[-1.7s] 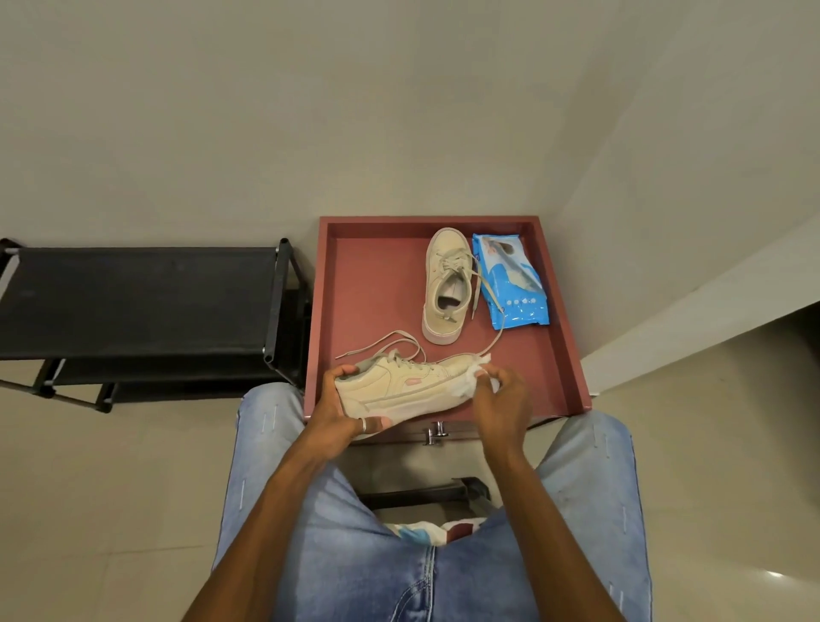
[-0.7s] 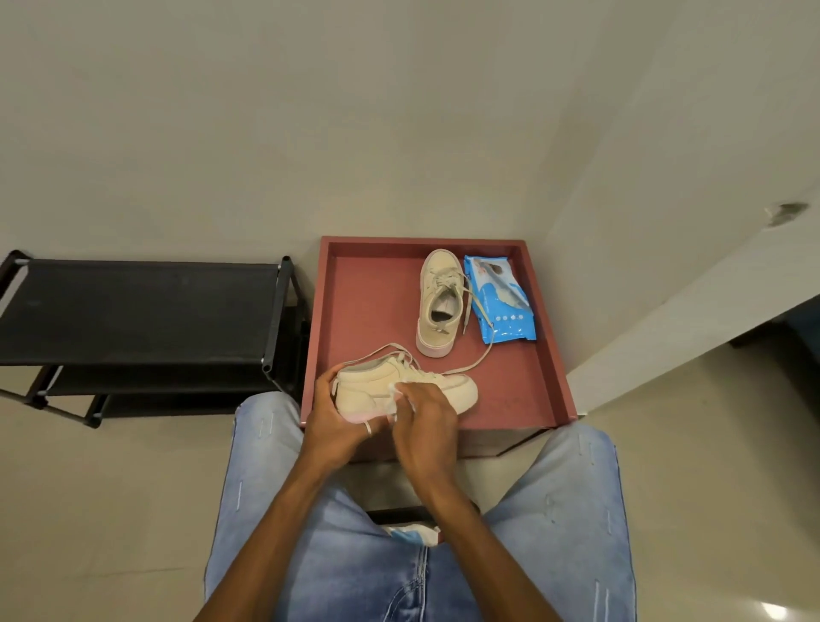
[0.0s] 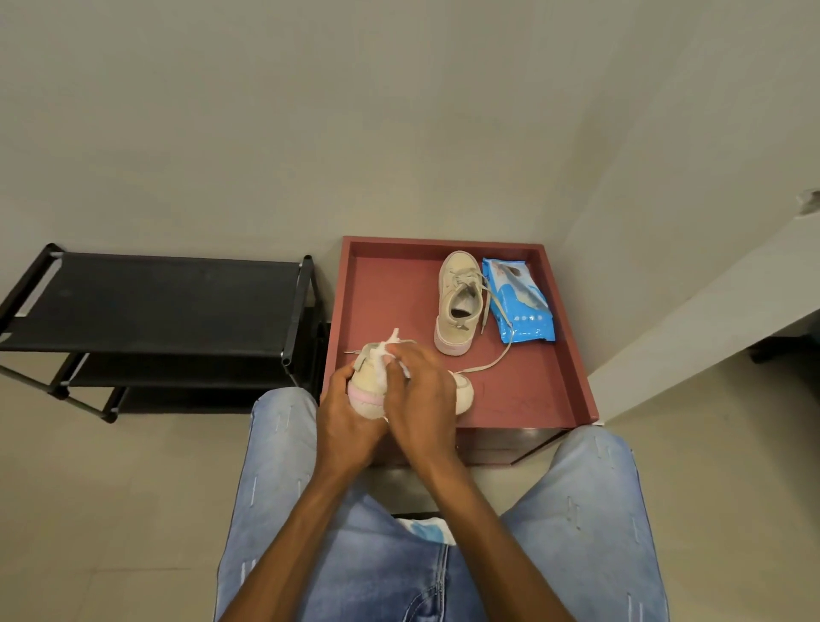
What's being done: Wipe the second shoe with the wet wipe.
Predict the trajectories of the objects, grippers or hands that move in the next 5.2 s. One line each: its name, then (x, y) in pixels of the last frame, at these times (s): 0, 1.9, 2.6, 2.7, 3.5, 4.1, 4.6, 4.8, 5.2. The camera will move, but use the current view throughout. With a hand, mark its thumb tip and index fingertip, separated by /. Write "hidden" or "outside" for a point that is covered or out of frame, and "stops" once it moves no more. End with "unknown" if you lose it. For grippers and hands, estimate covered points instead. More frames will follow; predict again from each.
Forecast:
beige sneaker with pink heel patch: (391, 385) (387, 343) (384, 345) (391, 342) (414, 345) (449, 358) (446, 386) (441, 391) (410, 378)
white wet wipe: (383, 355) (388, 300) (383, 327) (374, 359) (449, 430) hidden hidden hidden (525, 395)
left hand: (403, 404)/(362, 362) (410, 356)/(372, 342) (403, 363)/(363, 350) (407, 364)/(361, 352) (441, 406)/(419, 357) (382, 389)/(361, 364) (406, 408)/(385, 365) (409, 416)/(384, 369) (407, 416)/(354, 356)
right hand: (396, 358)/(388, 346) (400, 310)/(388, 302) (392, 338)/(385, 336) (386, 371)/(382, 359) (441, 347)/(433, 345) (491, 368)/(498, 350) (509, 391)/(493, 368) (504, 387)/(488, 369) (541, 364)/(519, 366)

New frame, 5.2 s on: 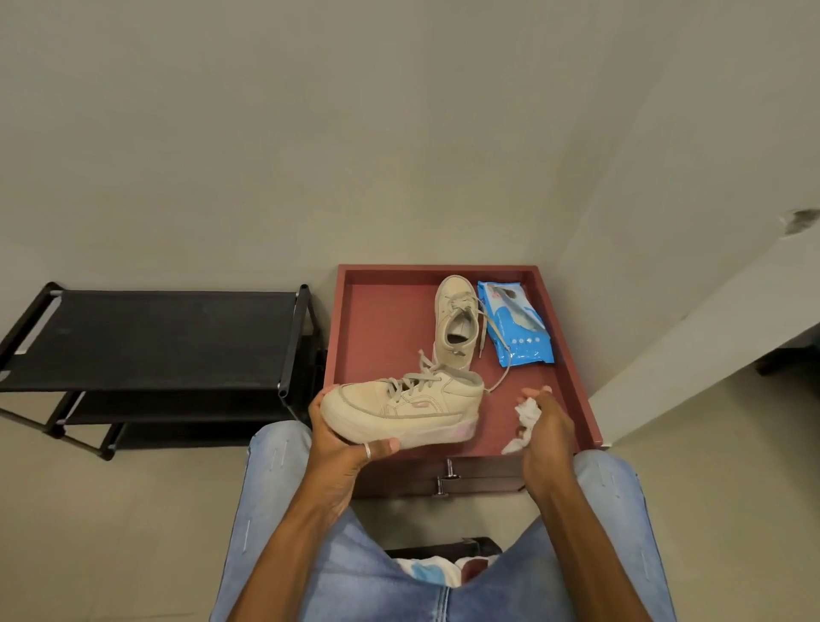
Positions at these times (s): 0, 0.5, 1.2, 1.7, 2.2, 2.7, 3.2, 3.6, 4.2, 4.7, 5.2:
white wet wipe: (524, 421) (398, 368) (377, 411) (379, 406) (376, 397) (347, 414) (364, 413) (393, 403) (419, 393) (440, 385) (450, 392)
left hand: (402, 449)/(349, 388) (385, 452)/(350, 386) (385, 447)/(346, 387) (392, 433)/(349, 383) (392, 450)/(351, 390) (389, 398)/(355, 399) (384, 424)/(347, 397) (390, 450)/(348, 390) (393, 452)/(353, 397) (397, 456)/(359, 398) (393, 446)/(354, 400)
right hand: (539, 388)/(517, 392) (399, 373)/(384, 356) (397, 425)/(372, 394) (403, 422)/(381, 394) (404, 416)/(380, 394) (346, 439)/(331, 413) (376, 457)/(360, 422) (393, 422)/(389, 408) (427, 424)/(419, 422) (459, 410)/(450, 409) (458, 410)/(452, 405)

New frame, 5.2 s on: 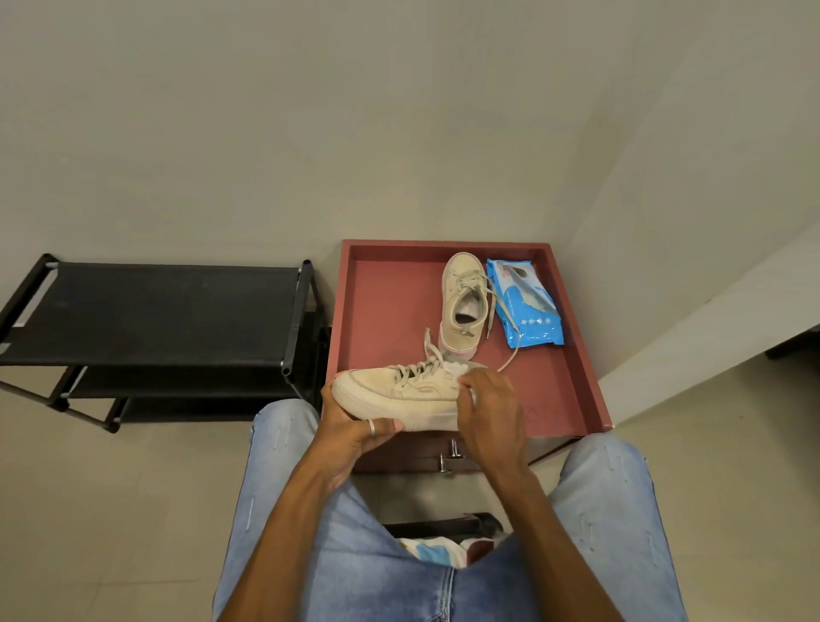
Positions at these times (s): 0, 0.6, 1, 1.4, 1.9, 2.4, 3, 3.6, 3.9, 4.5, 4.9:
beige sneaker with pink heel patch: (411, 398) (412, 398) (414, 396) (411, 397) (410, 396) (410, 395) (413, 396) (411, 395) (415, 391) (399, 381) (393, 375)
white wet wipe: (460, 373) (444, 372) (460, 364) (433, 369) (455, 377) (441, 366) (403, 380) (424, 372) (494, 381) (477, 392) (424, 363)
left hand: (400, 427)/(360, 379) (404, 429)/(365, 378) (401, 427)/(362, 380) (402, 427)/(362, 379) (402, 427)/(362, 380) (404, 424)/(364, 377) (402, 430)/(362, 380) (399, 427)/(361, 381) (403, 423)/(362, 377) (437, 401)/(420, 371) (416, 388)/(413, 366)
right hand: (468, 392)/(462, 387) (447, 403)/(436, 376) (477, 393)/(464, 378) (451, 385)/(440, 371) (457, 395)/(456, 377) (447, 403)/(438, 378) (432, 418)/(410, 397) (445, 411)/(427, 387) (494, 393)/(492, 377) (474, 396)/(472, 383) (429, 410)/(418, 370)

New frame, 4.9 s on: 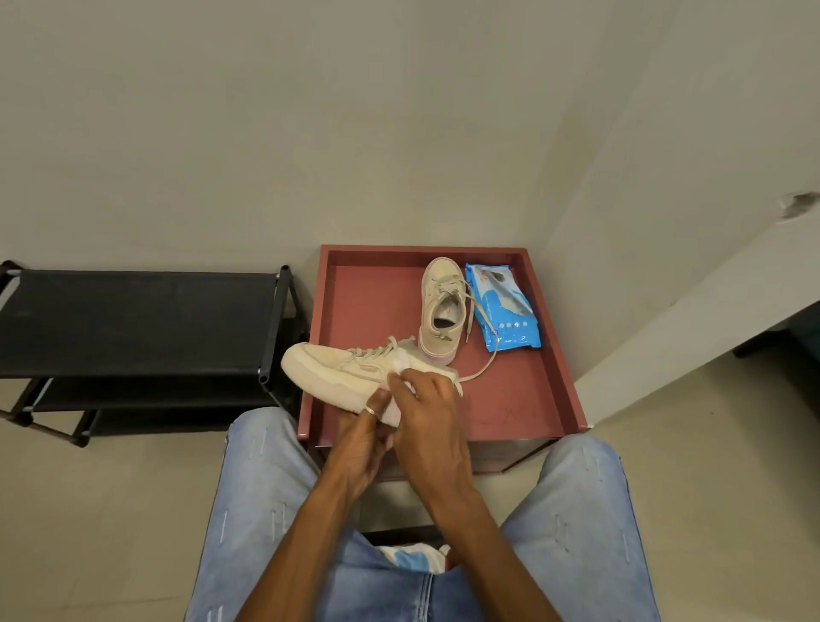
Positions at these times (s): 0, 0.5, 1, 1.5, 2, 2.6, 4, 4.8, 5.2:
beige sneaker with pink heel patch: (369, 381) (357, 379) (354, 375) (352, 382) (354, 381) (399, 395) (396, 384) stops
white wet wipe: (400, 368) (443, 355) (431, 346) (419, 353) (435, 384) (478, 398) (351, 401) (383, 403) (430, 397)
left hand: (392, 393)/(389, 371) (366, 370)/(374, 362) (364, 369)/(370, 363) (370, 382)/(367, 363) (391, 398)/(375, 366) (401, 432)/(373, 382) (380, 418)/(357, 392) (387, 418)/(350, 387) (389, 415)/(353, 385)
right hand: (405, 415)/(394, 375) (439, 385)/(439, 357) (428, 380)/(423, 357) (439, 371)/(432, 350) (421, 376)/(416, 356) (471, 383)/(468, 385) (380, 407)/(364, 389) (400, 402)/(383, 385) (451, 403)/(436, 383)

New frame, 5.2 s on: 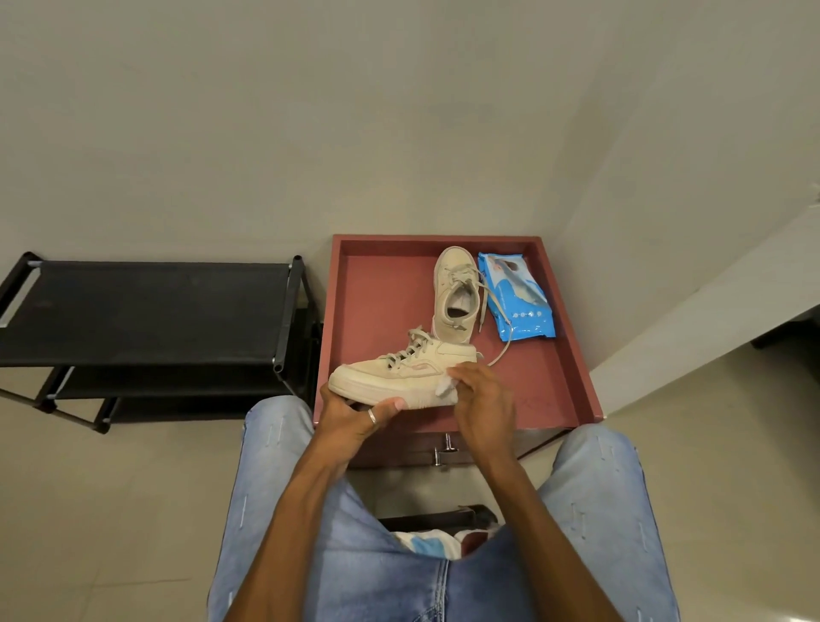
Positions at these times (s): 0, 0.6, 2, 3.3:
white wet wipe: (445, 386) (394, 401) (458, 371) (475, 368)
right hand: (467, 392)/(451, 372) (405, 396)/(388, 381) (473, 384)/(461, 367) (482, 379)/(465, 361)

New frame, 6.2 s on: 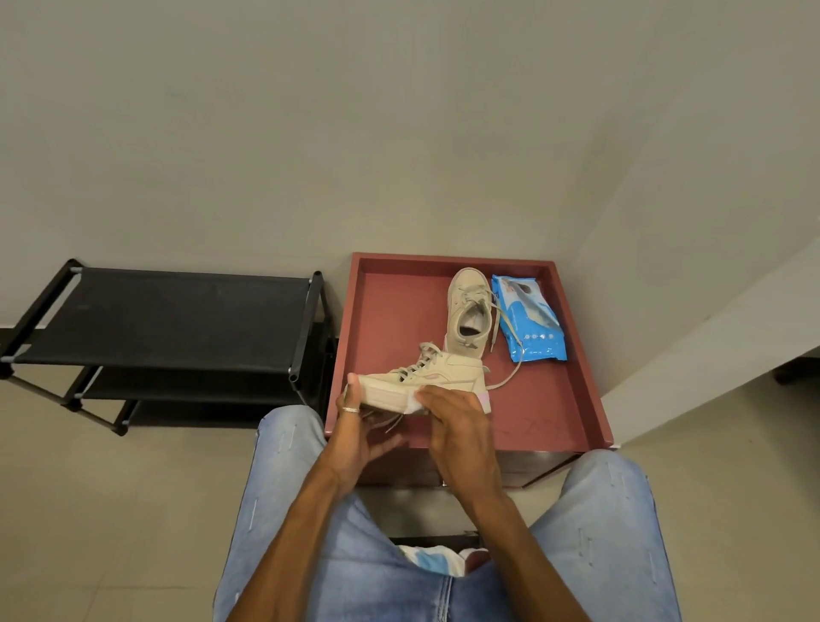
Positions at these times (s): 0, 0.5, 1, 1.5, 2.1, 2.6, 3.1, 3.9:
white wet wipe: (414, 401) (394, 409) (399, 418) (401, 416) (438, 415) (446, 413) (438, 414) (448, 423)
right hand: (441, 413)/(422, 392) (430, 430)/(405, 403) (427, 430)/(405, 406) (428, 424)/(407, 403) (461, 424)/(441, 403) (469, 425)/(451, 403) (461, 424)/(443, 404) (459, 431)/(443, 410)

